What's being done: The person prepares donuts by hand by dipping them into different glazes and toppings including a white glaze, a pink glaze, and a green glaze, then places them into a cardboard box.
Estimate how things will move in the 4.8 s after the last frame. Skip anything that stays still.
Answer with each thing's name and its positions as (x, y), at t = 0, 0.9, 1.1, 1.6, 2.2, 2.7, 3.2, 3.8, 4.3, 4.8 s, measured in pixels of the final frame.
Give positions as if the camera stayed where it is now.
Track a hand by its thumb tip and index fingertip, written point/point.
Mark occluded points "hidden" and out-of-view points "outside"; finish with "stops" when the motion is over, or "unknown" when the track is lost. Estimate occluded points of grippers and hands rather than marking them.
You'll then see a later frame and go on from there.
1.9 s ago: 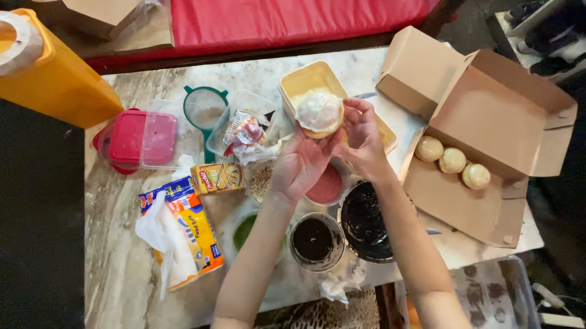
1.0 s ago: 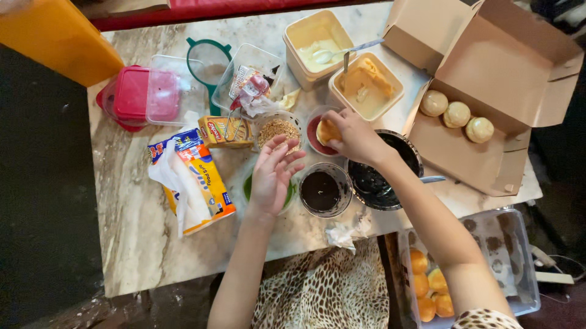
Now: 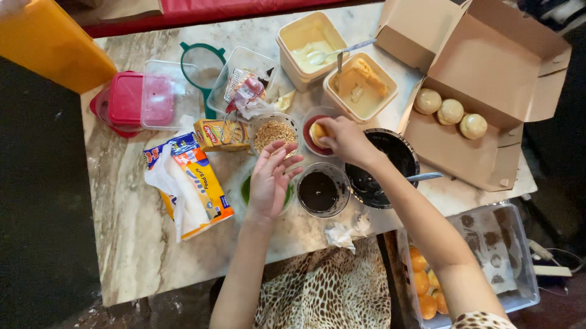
donut with white cream and pink crumbs: (320, 133) (346, 124) (366, 123) (437, 127) (416, 127) stops
donut with white cream and pink crumbs: (417, 258) (417, 258) (417, 258) (417, 258) (417, 258) (418, 270) (419, 282) (376, 173) (281, 67) (270, 45)
donut with green glaze: hidden (470, 296) (470, 296) (470, 296) (470, 296) (458, 293) (505, 241) (434, 151) hidden hidden
left hand: (282, 154)/(281, 146) (292, 154)/(291, 145) (298, 155)/(298, 145) (357, 156)/(357, 146) (415, 184)/(415, 173) (426, 268)/(427, 264) (422, 268)/(426, 260) (396, 187)/(385, 162) (261, 55)/(274, 52) (259, 33)/(256, 25)
right hand: (319, 143)/(315, 126) (360, 126)/(357, 109) (377, 142)/(374, 109) (428, 143)/(443, 120) (424, 149)/(444, 136) (455, 307)/(470, 290) (487, 244)/(515, 243) (438, 128)/(450, 113) (342, 42)/(348, 42) (352, 41)/(361, 42)

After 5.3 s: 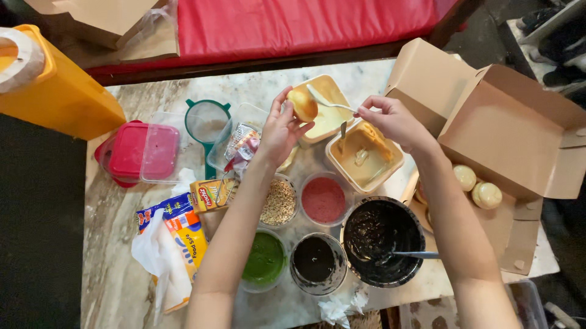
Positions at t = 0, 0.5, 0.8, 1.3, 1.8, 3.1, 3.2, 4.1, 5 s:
donut with white cream and pink crumbs: (302, 104) (303, 104) (305, 105) (304, 107) (305, 106) (299, 100) (296, 102) (294, 94) (367, 170)
left hand: (289, 101)/(289, 88) (287, 100)/(291, 90) (288, 101)/(292, 93) (291, 101)/(294, 95) (292, 100)/(295, 87) (281, 99)/(288, 87) (279, 100)/(285, 87) (277, 96)/(281, 87) (312, 184)/(328, 176)
right hand: (363, 111)/(364, 116) (363, 113)/(364, 114) (360, 108)/(362, 108) (364, 107)/(365, 108) (371, 107)/(373, 110) (366, 106)/(368, 108) (368, 102)/(368, 105) (366, 103)/(366, 103) (379, 203)/(380, 160)

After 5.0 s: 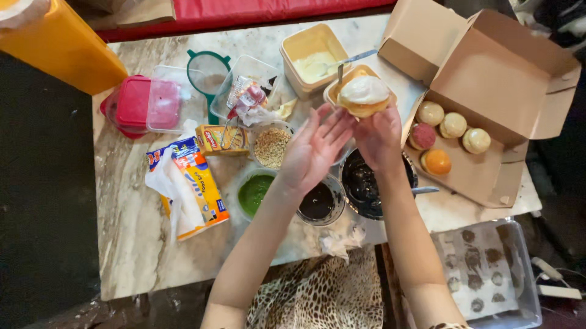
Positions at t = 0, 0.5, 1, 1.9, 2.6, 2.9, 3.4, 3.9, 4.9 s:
donut with white cream and pink crumbs: (363, 95) (320, 142) (314, 140) (316, 142) (314, 145) (315, 143) (387, 134) (540, 147) (449, 152)
donut with green glaze: (436, 162) (436, 162) (436, 162) (436, 162) (436, 162) (436, 162) (436, 162) (432, 152) (424, 131)
left hand: (312, 114)/(327, 109) (295, 153)/(287, 137) (301, 157)/(287, 136) (302, 159)/(288, 137) (283, 147)/(273, 128) (285, 150)/(278, 131) (309, 133)/(305, 110) (448, 163)/(458, 156) (451, 139)/(431, 123)
right hand: (375, 116)/(376, 83) (316, 146)/(317, 126) (318, 151)/(311, 137) (319, 151)/(313, 138) (317, 151)/(304, 133) (323, 153)/(309, 138) (395, 139)/(392, 114) (499, 164)/(534, 138) (436, 168)/(451, 147)

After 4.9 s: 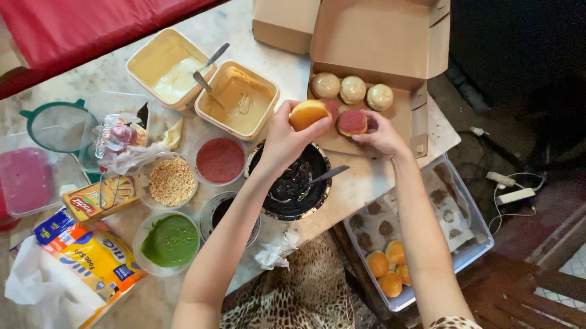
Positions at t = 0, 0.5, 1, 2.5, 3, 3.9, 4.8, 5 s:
donut with green glaze: (309, 115) (305, 162) (225, 213) (162, 247) (150, 244) (159, 249) (158, 238) (157, 225)
left hand: (330, 120)/(310, 107) (285, 151)/(300, 142) (199, 220)/(207, 189) (179, 279)/(156, 273) (181, 297)/(146, 286) (190, 288)/(149, 282) (191, 275)/(148, 270) (191, 276)/(150, 270)
right hand: (354, 137)/(363, 111) (375, 118)/(392, 105) (293, 126)/(280, 147) (172, 253)/(147, 248) (158, 244)/(140, 220) (173, 247)/(157, 220) (170, 241)/(158, 216) (168, 228)/(156, 203)

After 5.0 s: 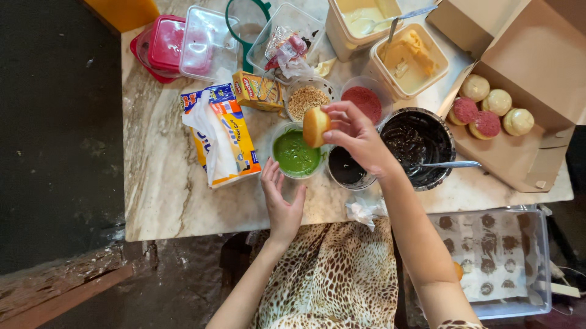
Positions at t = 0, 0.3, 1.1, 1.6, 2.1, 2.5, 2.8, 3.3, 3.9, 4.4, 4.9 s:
donut with green glaze: (316, 127) (315, 126) (294, 145) (292, 147) (292, 148) (295, 141) (292, 147) (290, 148) (296, 140) (290, 150) (292, 146)
right hand: (326, 134)/(326, 108) (323, 133)/(325, 107) (303, 157)/(286, 145) (302, 158)/(291, 154) (302, 158)/(294, 155) (307, 151)/(291, 143) (301, 157)/(291, 154) (301, 158)/(287, 152) (302, 156)/(292, 151) (299, 157)/(287, 153) (299, 150)/(290, 148)

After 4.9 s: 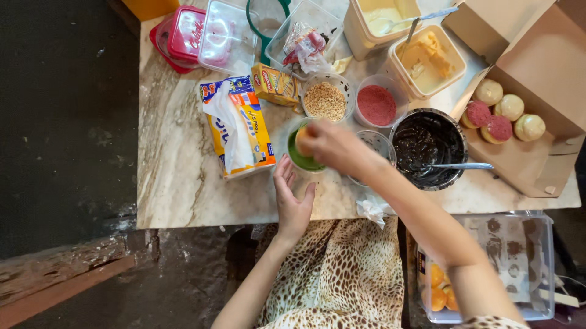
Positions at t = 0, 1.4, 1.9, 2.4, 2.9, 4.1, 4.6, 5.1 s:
donut with green glaze: (306, 140) (331, 130) (340, 124) (352, 125) (358, 134) (345, 156) (354, 153) (439, 151)
left hand: (313, 185)/(286, 159) (313, 190)/(280, 163) (315, 189)/(283, 161) (317, 188)/(288, 161) (321, 188)/(292, 160) (324, 187)/(294, 159) (319, 185)/(290, 156) (341, 183)/(315, 153)
right hand: (313, 145)/(304, 142) (355, 122)/(332, 114) (385, 110)/(339, 104) (409, 111)/(358, 100) (412, 115)/(363, 100) (388, 136)/(343, 127) (392, 139)/(353, 127) (442, 187)/(450, 124)

